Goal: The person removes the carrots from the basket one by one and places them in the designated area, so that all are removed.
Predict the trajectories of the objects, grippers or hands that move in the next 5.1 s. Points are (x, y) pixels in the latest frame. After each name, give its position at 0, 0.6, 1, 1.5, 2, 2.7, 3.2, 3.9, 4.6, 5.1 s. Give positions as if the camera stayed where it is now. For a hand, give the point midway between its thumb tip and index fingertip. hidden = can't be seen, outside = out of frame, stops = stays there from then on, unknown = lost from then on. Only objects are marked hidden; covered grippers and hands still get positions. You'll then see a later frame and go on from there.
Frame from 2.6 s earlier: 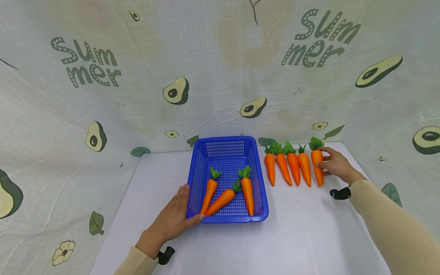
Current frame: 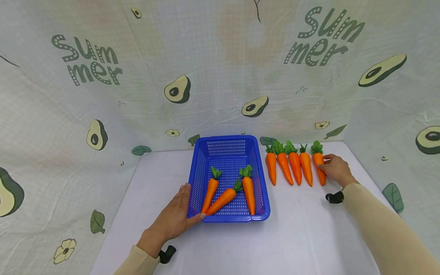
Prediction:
orange toy carrot: (319, 164) (316, 165) (307, 167) stops
orange toy carrot: (211, 189) (211, 189) (211, 189) (211, 189) (211, 189) (211, 189) (211, 189) (208, 191) (203, 189) (202, 185)
right hand: (328, 164) (326, 163) (317, 151) (297, 147) (263, 151) (222, 166) (216, 175) (212, 187) (203, 184) (202, 177)

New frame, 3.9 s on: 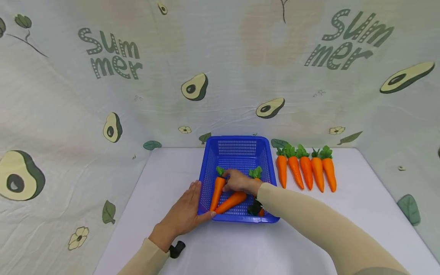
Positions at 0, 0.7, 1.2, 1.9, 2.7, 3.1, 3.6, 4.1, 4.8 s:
orange toy carrot: (218, 189) (213, 188) (212, 183) (217, 172) (233, 161) (243, 158) (257, 155) (279, 155) (295, 173)
right hand: (222, 186) (214, 182) (213, 176) (217, 165) (236, 153) (246, 149) (262, 147) (285, 147) (300, 165)

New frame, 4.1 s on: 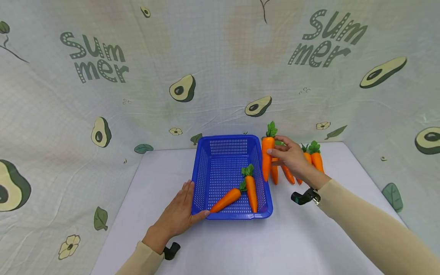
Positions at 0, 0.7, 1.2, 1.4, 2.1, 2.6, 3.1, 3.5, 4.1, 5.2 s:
orange toy carrot: (267, 152) (284, 169) (286, 185) (287, 187) (288, 191) (286, 193) (286, 195) (287, 194) (281, 183) (281, 183)
right hand: (273, 144) (289, 161) (288, 176) (289, 179) (290, 184) (288, 186) (289, 187) (291, 187) (294, 178) (233, 190)

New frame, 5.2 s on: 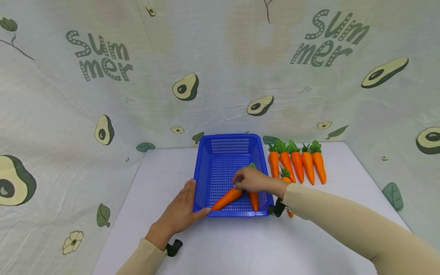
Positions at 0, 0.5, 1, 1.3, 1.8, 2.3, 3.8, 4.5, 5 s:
orange toy carrot: (230, 196) (230, 196) (223, 191) (218, 188) (210, 187) (210, 180) (229, 160) (251, 153) (269, 153)
right hand: (235, 188) (232, 186) (233, 187) (224, 186) (211, 183) (209, 172) (229, 151) (252, 145) (272, 144)

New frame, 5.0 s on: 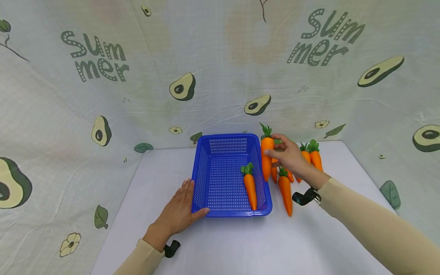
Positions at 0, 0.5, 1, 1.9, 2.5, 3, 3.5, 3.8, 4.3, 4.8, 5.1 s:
orange toy carrot: (267, 153) (286, 159) (301, 179) (300, 191) (299, 191) (299, 190) (299, 190) (299, 190) (298, 190) (296, 189) (290, 183)
right hand: (269, 143) (287, 152) (302, 172) (301, 186) (300, 186) (301, 185) (301, 184) (301, 185) (301, 185) (304, 181) (303, 172)

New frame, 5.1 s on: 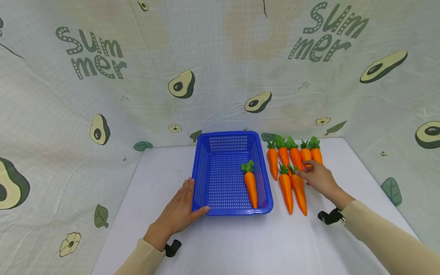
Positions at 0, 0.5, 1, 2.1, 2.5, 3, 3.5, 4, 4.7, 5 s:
orange toy carrot: (251, 184) (251, 184) (251, 184) (247, 186) (244, 187) (242, 187) (237, 191) (232, 196) (227, 204) (227, 201)
right hand: (304, 170) (288, 153) (257, 152) (241, 172) (239, 176) (238, 178) (236, 187) (229, 193) (222, 205) (220, 202)

